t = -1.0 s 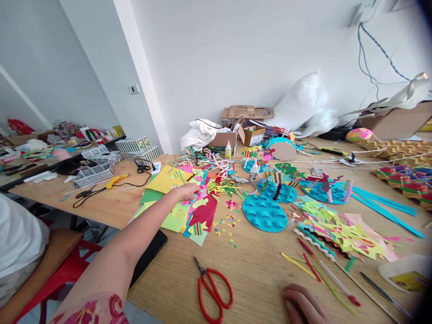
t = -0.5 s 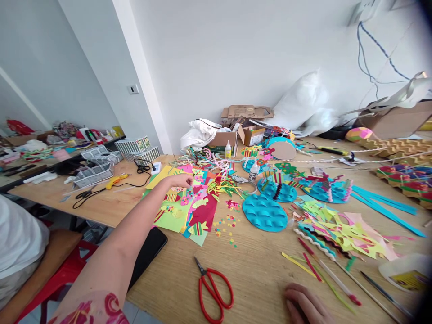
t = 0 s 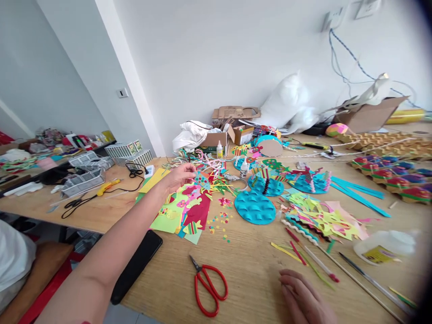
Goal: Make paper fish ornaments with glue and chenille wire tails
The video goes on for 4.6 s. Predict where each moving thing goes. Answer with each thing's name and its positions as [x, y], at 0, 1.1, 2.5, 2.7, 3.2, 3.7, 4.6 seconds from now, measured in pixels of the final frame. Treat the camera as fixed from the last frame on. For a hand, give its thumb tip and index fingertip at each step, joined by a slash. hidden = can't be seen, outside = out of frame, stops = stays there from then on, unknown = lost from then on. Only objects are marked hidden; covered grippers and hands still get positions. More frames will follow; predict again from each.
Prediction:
light blue paper fish with colored dots: [190, 175] [260, 276] [262, 273] [269, 291] [261, 280] [256, 273] [256, 273]
glue bottle with yellow label: [383, 248] [383, 248] [340, 271] [302, 277] [305, 273] [323, 266] [306, 267]
left hand: [198, 178]/[195, 175] [257, 273]/[258, 268] [278, 275]/[277, 253] [302, 279]/[297, 254] [295, 263]/[290, 246] [248, 284]/[257, 287] [251, 294]/[259, 283]

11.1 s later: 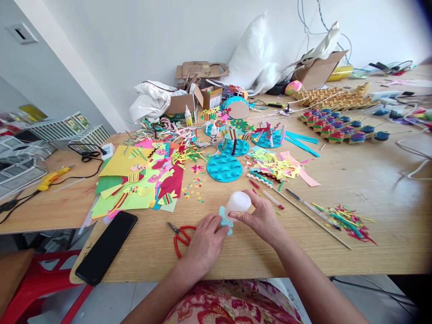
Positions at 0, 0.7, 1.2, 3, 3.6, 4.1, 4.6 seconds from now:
light blue paper fish with colored dots: [226, 220] [226, 220] [227, 219] [234, 223] stops
glue bottle with yellow label: [238, 203] [243, 202] [261, 194] [315, 181] stops
left hand: [225, 234]/[230, 228] [224, 235]/[230, 228] [220, 235]/[228, 230] [215, 207]/[225, 203] [188, 203]/[194, 200] [187, 187]/[192, 185] [207, 201]/[214, 199]
right hand: [227, 211]/[236, 204] [234, 209]/[240, 200] [271, 187]/[267, 185] [303, 188]/[311, 182] [308, 190]/[317, 189] [284, 209]/[279, 210] [261, 179]/[260, 182]

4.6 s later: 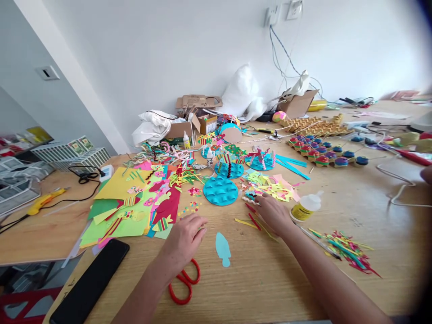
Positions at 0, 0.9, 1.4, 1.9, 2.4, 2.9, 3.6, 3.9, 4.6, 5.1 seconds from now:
pale pink zigzag chenille wire: [249, 201] [234, 229] [238, 232] [241, 238] [237, 242] [234, 245] [238, 247] [237, 246] [233, 248] [229, 244]
left hand: [203, 228]/[209, 225] [228, 231]/[228, 228] [229, 231]/[230, 229] [236, 238]/[234, 236] [234, 243]/[234, 240] [228, 248]/[233, 247] [232, 247]/[236, 249] [237, 249]/[237, 248] [218, 242]/[224, 238] [214, 250]/[230, 247]
right hand: [256, 203]/[255, 205] [247, 231]/[245, 239] [250, 237]/[246, 246] [241, 238]/[239, 241] [242, 242]/[240, 250] [237, 244]/[238, 253] [240, 245]/[239, 252] [241, 244]/[239, 251] [237, 245]/[235, 252] [232, 242]/[230, 248]

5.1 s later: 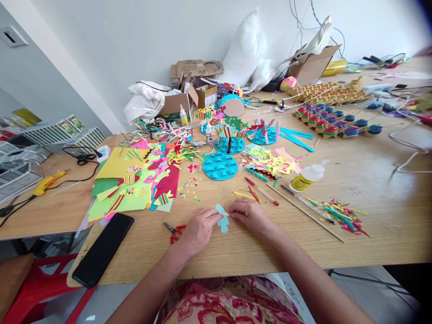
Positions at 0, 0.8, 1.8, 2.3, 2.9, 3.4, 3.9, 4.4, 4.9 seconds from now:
left hand: [213, 219]/[228, 217] [217, 221]/[229, 218] [222, 222]/[228, 219] [214, 219]/[227, 217] [216, 219]/[227, 218] [221, 222]/[228, 218] [207, 215]/[209, 201] [209, 218]/[207, 201] [208, 219]/[208, 201]
right hand: [230, 212]/[229, 217] [230, 212]/[226, 216] [229, 213]/[224, 217] [230, 213]/[224, 217] [229, 213]/[224, 217] [229, 213]/[224, 217] [230, 214]/[225, 215] [223, 204]/[221, 209] [224, 206]/[219, 207]

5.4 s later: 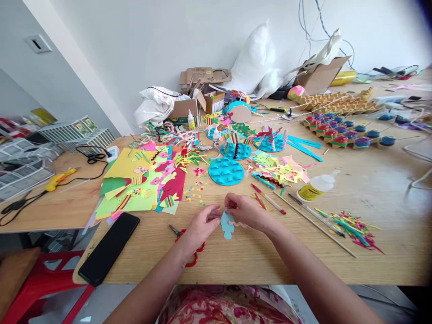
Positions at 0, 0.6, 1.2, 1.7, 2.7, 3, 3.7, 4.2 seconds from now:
light blue paper fish with colored dots: [227, 224] [230, 217] [223, 210] [225, 214] [228, 227] [227, 219] [226, 198] [226, 193]
pale pink zigzag chenille wire: [238, 224] [248, 224] [243, 227] [235, 220] [240, 224] [238, 220] [236, 208] [234, 205]
left hand: [220, 220]/[222, 206] [230, 219]/[231, 212] [228, 217]/[227, 213] [228, 217]/[229, 216] [228, 225]/[235, 226] [222, 220]/[240, 218] [209, 197]/[216, 201] [211, 199]/[214, 201]
right hand: [231, 211]/[227, 209] [234, 206]/[236, 201] [231, 210]/[233, 205] [239, 220]/[237, 222] [240, 226]/[243, 227] [239, 220]/[241, 224] [237, 209]/[239, 213] [233, 206]/[237, 211]

